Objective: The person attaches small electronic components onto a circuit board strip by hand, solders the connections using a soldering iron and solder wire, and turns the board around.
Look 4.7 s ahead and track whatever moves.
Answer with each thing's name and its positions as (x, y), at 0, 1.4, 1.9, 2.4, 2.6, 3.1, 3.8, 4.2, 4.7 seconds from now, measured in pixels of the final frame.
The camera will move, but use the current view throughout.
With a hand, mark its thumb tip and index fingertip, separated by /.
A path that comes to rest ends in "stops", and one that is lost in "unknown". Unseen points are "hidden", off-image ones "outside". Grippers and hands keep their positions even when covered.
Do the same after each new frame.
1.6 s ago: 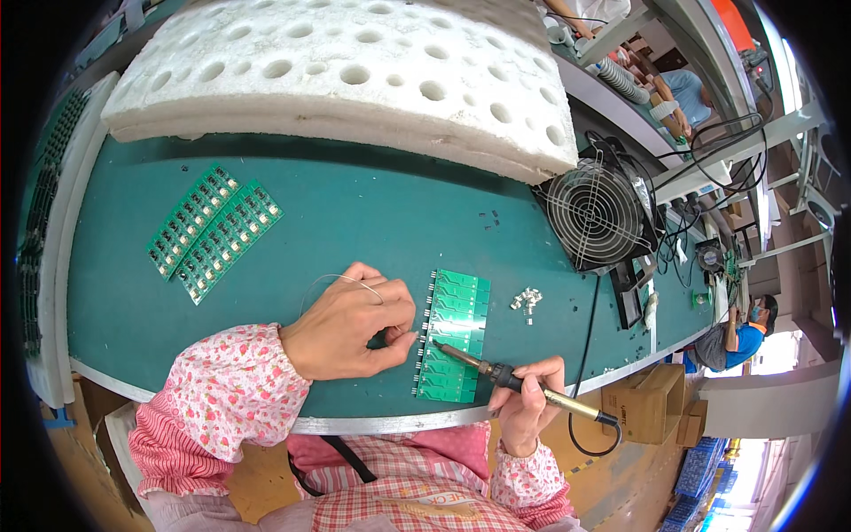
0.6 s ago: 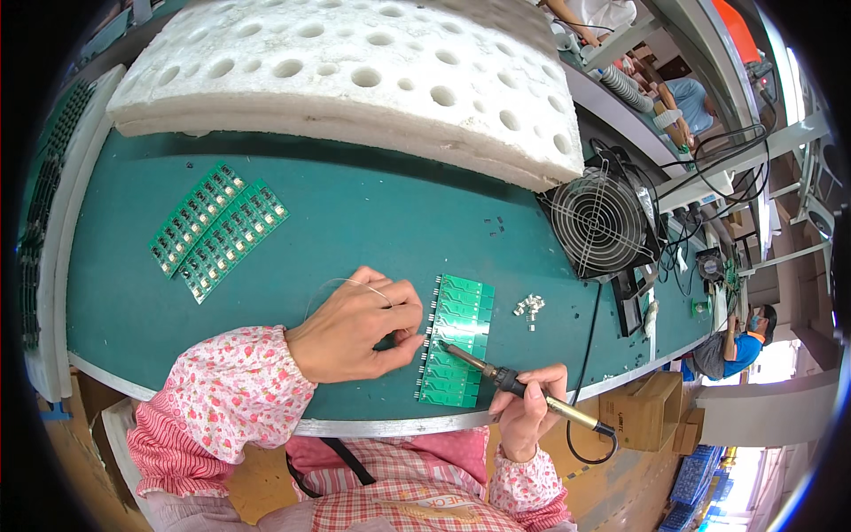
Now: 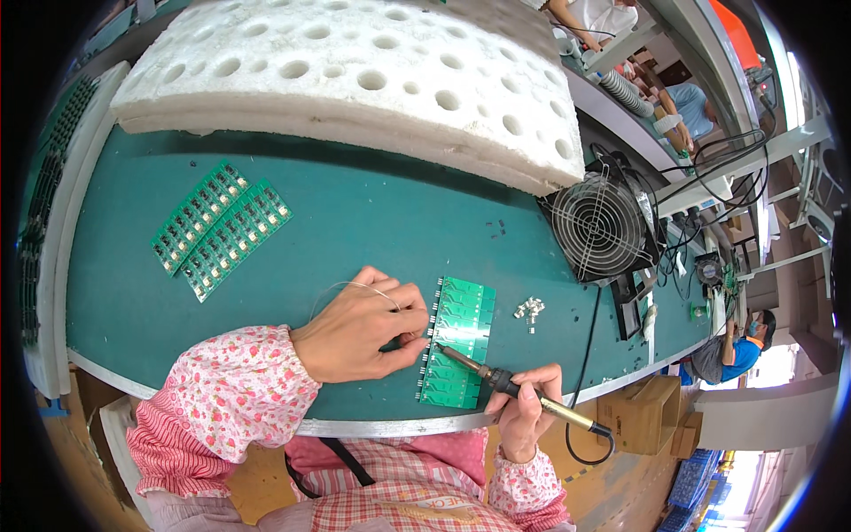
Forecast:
soldering iron: (512, 386) (510, 395) (509, 397) (510, 393) (510, 393) (509, 393) (531, 388) (557, 392) (616, 362)
thin solder wire: (370, 287) (370, 297) (369, 298) (371, 296) (371, 297) (371, 297) (364, 285) (363, 283) (358, 275)
left hand: (418, 342)/(406, 339) (417, 360)/(410, 353) (416, 361)/(416, 349) (417, 360)/(416, 349) (420, 360)/(418, 349) (420, 358)/(420, 346) (424, 347)/(408, 343) (413, 334)/(401, 329) (409, 324)/(392, 320)
right hand: (524, 385)/(521, 379) (527, 391)/(523, 388) (526, 392)/(522, 389) (528, 391)/(524, 387) (527, 390)/(523, 386) (527, 390)/(521, 386) (550, 387)/(539, 383) (577, 390)/(565, 386) (617, 343)/(621, 339)

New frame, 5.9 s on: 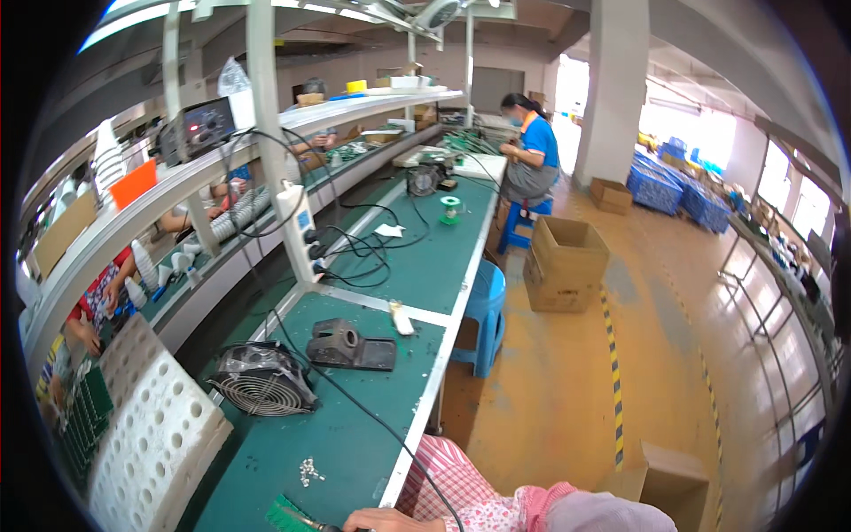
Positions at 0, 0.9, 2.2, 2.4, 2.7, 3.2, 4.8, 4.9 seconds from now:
soldering iron: (327, 527) (352, 516) (357, 526) (357, 525) (358, 517) (355, 520) (363, 523) (363, 525)
right hand: outside (356, 520)/(354, 509) (350, 521)/(358, 513) (350, 519)/(359, 511) (350, 507)/(361, 503) (349, 512)/(359, 506) (358, 516)/(365, 510) (359, 518)/(367, 512)

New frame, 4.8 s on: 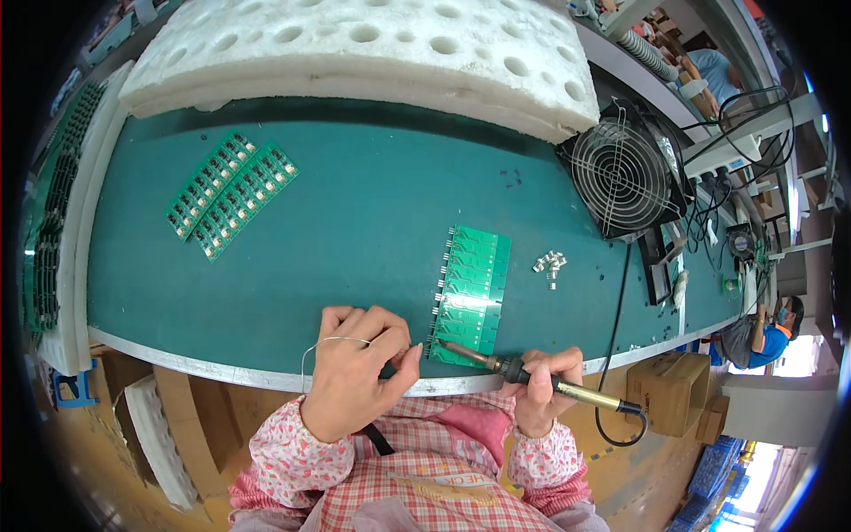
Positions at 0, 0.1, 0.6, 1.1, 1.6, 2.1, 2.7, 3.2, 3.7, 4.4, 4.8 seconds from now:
soldering iron: (521, 372) (518, 373) (520, 372) (518, 373) (525, 374) (522, 380) (518, 381) (520, 381) (519, 382) (549, 370) (705, 338)
thin solder wire: (338, 338) (340, 340) (342, 339) (345, 340) (340, 338) (341, 341) (344, 344) (346, 345) (351, 347) (343, 339) (433, 346)
green circuit board strip: (469, 297) (469, 297) (469, 297) (469, 297) (469, 297) (469, 297) (469, 297) (469, 297) (469, 297) (469, 297) (473, 277)
left hand: (408, 352)/(399, 357) (409, 354)/(399, 358) (411, 351)/(403, 353) (413, 351)/(403, 356) (408, 351)/(400, 355) (412, 361)/(401, 364) (417, 362)/(407, 361) (416, 361)/(408, 359) (418, 360)/(410, 360) (396, 342)/(391, 350) (484, 354)/(476, 358)
right hand: (534, 367)/(539, 367) (533, 370)/(538, 369) (537, 368)/(539, 368) (532, 371)/(535, 370) (545, 366)/(545, 367) (541, 370)/(540, 373) (537, 373)/(536, 374) (539, 374)/(540, 372) (533, 375)/(536, 375) (556, 360)/(551, 358) (703, 334)/(694, 329)

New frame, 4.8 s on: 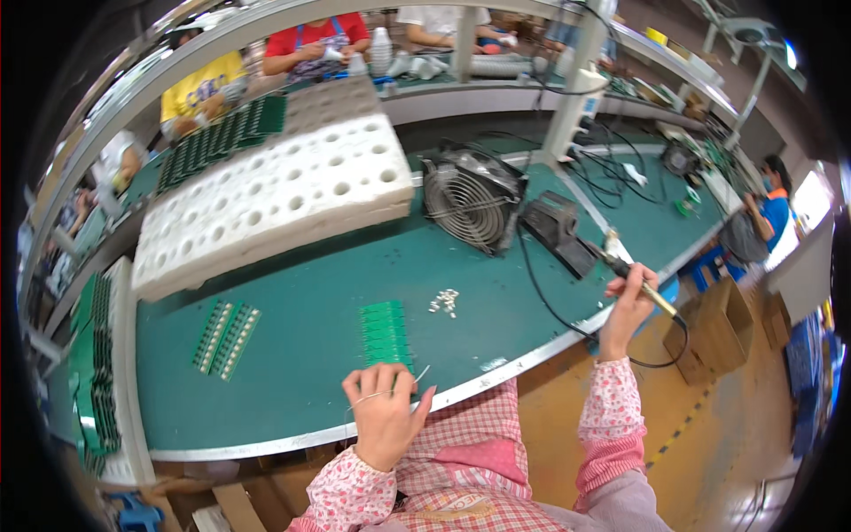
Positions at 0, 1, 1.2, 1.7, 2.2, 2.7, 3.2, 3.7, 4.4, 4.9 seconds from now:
soldering iron: (628, 274) (581, 232) stops
thin solder wire: (372, 395) (325, 431) (327, 430) (316, 421) (309, 300) (312, 305) (315, 310) (313, 306) (303, 310) (284, 331)
green circuit board strip: (386, 339) (372, 354) (374, 353) (383, 347) (390, 306) (389, 316) (394, 317) (391, 317) (382, 317) (385, 324)
left hand: (419, 390)/(406, 393) (377, 415)/(361, 437) (382, 413)/(364, 436) (364, 404)/(354, 421) (334, 323)/(332, 320) (334, 329)/(335, 321) (338, 330)/(337, 321) (334, 328)/(335, 322) (326, 326)/(324, 319) (328, 334)/(324, 321)
right hand: (637, 269)/(628, 271) (600, 245)/(587, 243) (536, 282)/(529, 278) (406, 304)/(414, 301) (447, 299)/(446, 302) (448, 307)/(446, 308) (451, 310)/(451, 308) (450, 307)/(449, 308) (436, 313)/(439, 308) (434, 319)/(441, 307)

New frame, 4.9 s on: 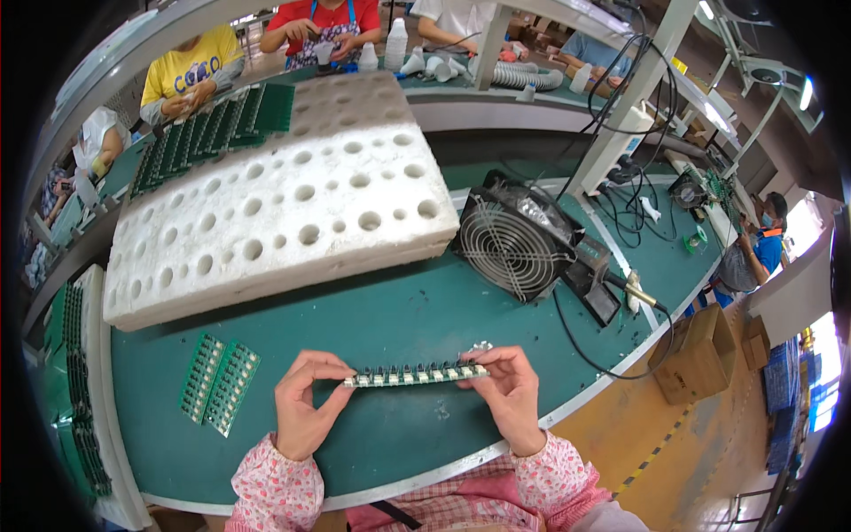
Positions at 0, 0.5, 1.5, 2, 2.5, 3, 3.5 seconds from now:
thin solder wire: (297, 385) (278, 416) (316, 445) (336, 458) (339, 449) (304, 441) (304, 437)
green circuit board strip: (415, 375) (416, 383) (422, 373) (415, 404) (415, 398) (423, 370) (422, 370)
left hand: (350, 386)/(346, 374) (340, 389)/(347, 382) (353, 386)/(358, 370) (415, 402)/(419, 379) (423, 384)/(424, 375) (373, 385)/(383, 355) (381, 400)/(397, 349)
right hand: (472, 373)/(480, 360) (479, 376)/(484, 367) (485, 358)/(480, 341) (467, 373)/(456, 357) (475, 377)/(461, 356) (484, 367)/(474, 343) (483, 363)/(473, 339)

